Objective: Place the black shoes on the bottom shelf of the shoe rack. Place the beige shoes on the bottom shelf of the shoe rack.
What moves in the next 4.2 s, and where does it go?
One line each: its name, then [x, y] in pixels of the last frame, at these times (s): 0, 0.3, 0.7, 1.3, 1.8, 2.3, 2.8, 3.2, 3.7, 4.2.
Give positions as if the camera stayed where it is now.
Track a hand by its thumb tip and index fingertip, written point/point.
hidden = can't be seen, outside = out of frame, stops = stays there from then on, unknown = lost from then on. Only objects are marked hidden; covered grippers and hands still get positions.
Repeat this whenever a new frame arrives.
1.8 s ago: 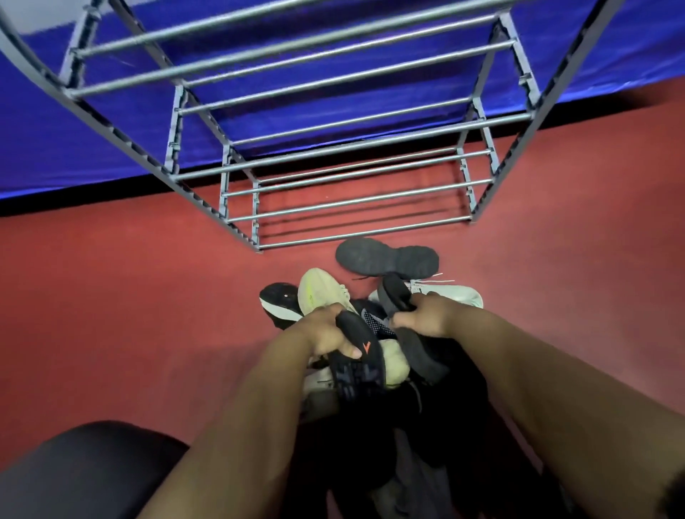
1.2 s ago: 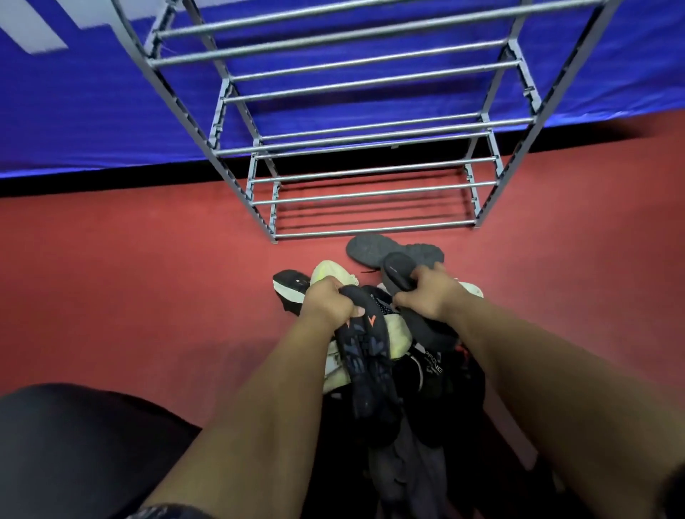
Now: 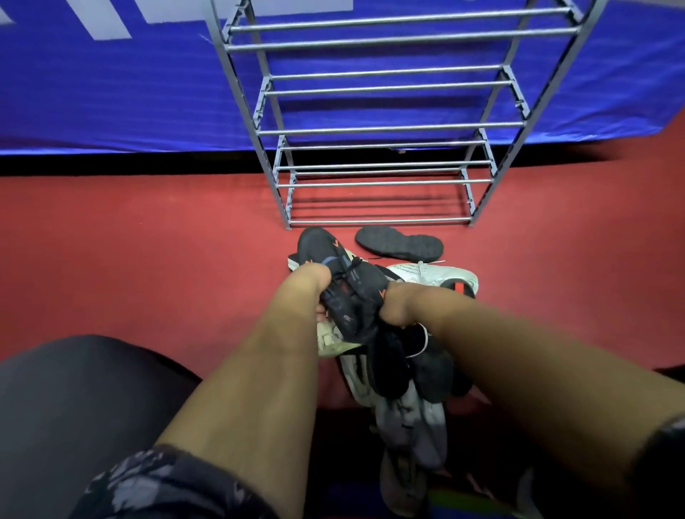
black shoe with orange marks: [332, 278] [347, 285] [338, 286] [333, 274] [315, 230] [315, 200] [307, 188] [307, 193] stops
black shoe with orange marks: [369, 294] [380, 312] [373, 295] [382, 279] [373, 245] [360, 198] [339, 190] [338, 194] [337, 199] [337, 199]
left hand: [333, 273]/[335, 287] [376, 277]/[367, 296] [353, 281]/[345, 285] [366, 282]/[346, 290] [326, 245]/[297, 244] [326, 216]/[293, 202] [319, 205]/[291, 199] [310, 223]/[295, 211] [316, 248]/[306, 245] [340, 260]/[339, 276]
right hand: [385, 311]/[385, 308] [376, 347]/[402, 287] [364, 339]/[395, 291] [364, 298]/[393, 272] [367, 247]/[381, 249] [356, 219]/[374, 201] [333, 220]/[348, 199] [332, 227]/[344, 201] [361, 236]/[358, 231] [400, 256]/[402, 265]

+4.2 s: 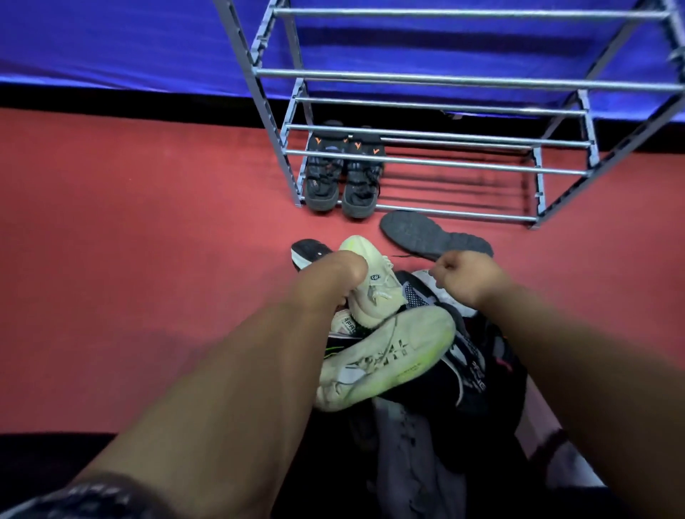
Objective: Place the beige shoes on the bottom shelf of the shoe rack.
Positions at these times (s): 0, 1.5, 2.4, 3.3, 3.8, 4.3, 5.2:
beige sneaker: [371, 280] [367, 273] [378, 269] [453, 181] [473, 170] [473, 171] [473, 177]
beige sneaker: [385, 357] [448, 276] [450, 257] [502, 183] [514, 167] [518, 170] [517, 181]
left hand: [355, 263]/[351, 282] [419, 298]/[360, 264] [404, 287]/[360, 268] [457, 215]/[430, 174] [481, 215]/[456, 183] [478, 213]/[457, 198] [406, 261]/[405, 239]
right hand: [438, 268]/[438, 279] [442, 315]/[479, 302] [443, 284]/[475, 279] [501, 205]/[511, 207] [506, 189]/[519, 205] [510, 207]/[535, 191] [459, 264]/[485, 246]

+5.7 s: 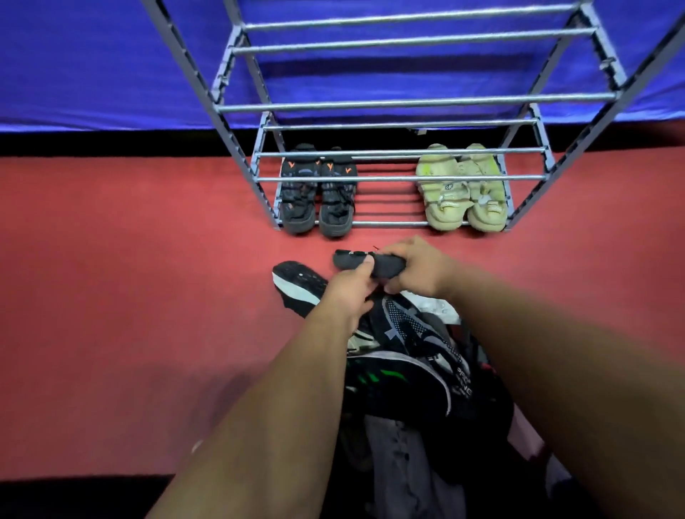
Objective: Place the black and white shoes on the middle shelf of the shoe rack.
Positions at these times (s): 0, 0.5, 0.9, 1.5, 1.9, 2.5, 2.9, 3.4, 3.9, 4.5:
black and white patterned sneaker: [372, 264] [349, 305] [415, 312] [428, 303] [420, 293] [409, 267] [404, 289] [408, 290] [412, 285] [400, 168]
black and white patterned sneaker: [420, 340] [416, 341] [412, 341] [396, 323] [389, 314] [350, 278] [342, 279] [341, 275] [317, 277] [239, 188]
left hand: [372, 261]/[378, 272] [352, 346]/[355, 322] [386, 354]/[394, 336] [388, 333]/[376, 332] [407, 333]/[386, 338] [323, 260]/[328, 256] [409, 308]/[345, 314] [364, 308]/[344, 301] [338, 311]/[307, 295] [238, 189]/[219, 198]
right hand: [387, 292]/[375, 261] [356, 352]/[366, 303] [417, 338]/[440, 313] [420, 337]/[449, 323] [414, 304]/[441, 308] [406, 291]/[432, 288] [397, 335]/[431, 294] [403, 325]/[432, 303] [411, 315]/[430, 298] [408, 188]/[450, 185]

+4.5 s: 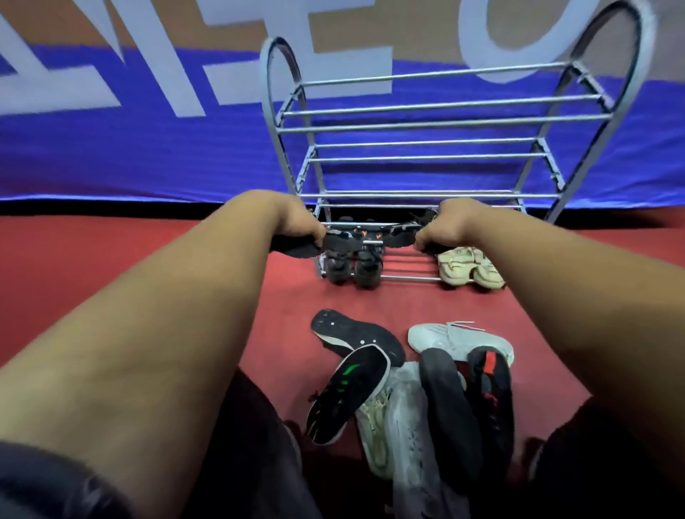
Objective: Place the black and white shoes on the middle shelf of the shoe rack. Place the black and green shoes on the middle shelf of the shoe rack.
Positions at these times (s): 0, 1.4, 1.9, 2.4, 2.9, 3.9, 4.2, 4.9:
black and white patterned sneaker: [412, 235] [374, 208] [368, 211] [363, 216] stops
black and white patterned sneaker: [316, 243] [337, 206] [332, 206] [332, 211] [333, 217] stops
black and green sneaker: [348, 393] [348, 393] [348, 393] [348, 393] [351, 389] [390, 357] stops
black and red sneaker: [449, 412] [449, 412] [449, 412] [449, 412] [449, 412] [452, 410] [452, 345] [439, 315]
left hand: [321, 243]/[309, 248] [346, 219]/[319, 209] [340, 224]/[314, 208] [336, 257]/[327, 244] [355, 362]/[347, 353] [382, 366]/[374, 353] [381, 366]/[370, 355] [380, 367]/[369, 357]
right hand: [416, 246]/[439, 245] [363, 227]/[383, 214] [360, 236]/[377, 212] [381, 250]/[379, 242] [422, 347]/[422, 350] [422, 387]/[433, 339] [431, 327]/[447, 285] [422, 323]/[447, 307]

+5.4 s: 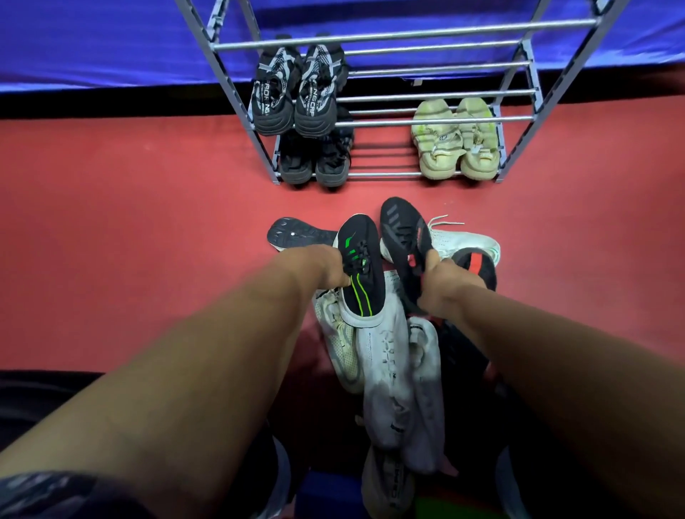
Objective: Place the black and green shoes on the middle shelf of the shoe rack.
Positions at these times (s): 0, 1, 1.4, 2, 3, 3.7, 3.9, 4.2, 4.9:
black and green sneaker: [305, 235] [309, 237] [305, 235] [277, 181] [294, 234] [332, 229] [308, 258] [303, 258] [322, 222]
black and green sneaker: [361, 270] [360, 269] [362, 269] [365, 254] [368, 246] [375, 282] [363, 264] [360, 263] [386, 200]
left hand: [349, 280]/[333, 271] [298, 242]/[301, 244] [288, 234]/[285, 230] [259, 206]/[265, 186] [323, 250]/[313, 250] [301, 250]/[321, 264] [306, 232]/[314, 264] [343, 261]/[327, 273] [344, 242]/[320, 230]
right hand: [427, 295]/[433, 273] [325, 265]/[367, 235] [336, 270]/[366, 244] [348, 261]/[374, 235] [356, 247]/[391, 231] [328, 234]/[354, 224] [334, 241]/[351, 234] [354, 293]/[383, 258] [387, 213]/[411, 210]

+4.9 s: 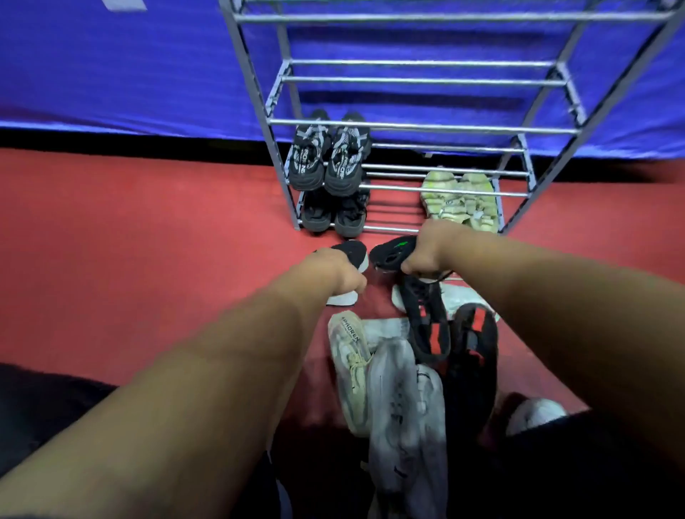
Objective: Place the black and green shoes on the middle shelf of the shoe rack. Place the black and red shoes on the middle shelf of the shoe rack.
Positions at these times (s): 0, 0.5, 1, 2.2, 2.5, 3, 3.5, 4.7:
black and green sneaker: [347, 271] [418, 169] [440, 149] [455, 155] stops
black and green sneaker: [405, 257] [503, 156] [516, 140] [500, 147] [502, 152] [507, 153] [507, 159] [507, 159]
black and red sneaker: [425, 316] [425, 316] [425, 316] [425, 316] [425, 316] [425, 316] [432, 298] [438, 296]
black and red sneaker: [472, 358] [472, 358] [472, 358] [472, 358] [472, 358] [472, 358] [471, 358] [372, 280]
left hand: [366, 290]/[344, 277] [440, 177]/[403, 181] [463, 175]/[421, 155] [477, 197]/[436, 157] [476, 192]/[436, 160] [460, 192]/[431, 167] [432, 324]/[419, 325] [391, 271]/[383, 276]
right hand: [405, 268]/[427, 267] [519, 186]/[543, 193] [508, 172]/[524, 170] [487, 173]/[527, 154] [500, 194]/[512, 181] [507, 197]/[516, 182] [480, 322]/[470, 306] [437, 300]/[419, 287]

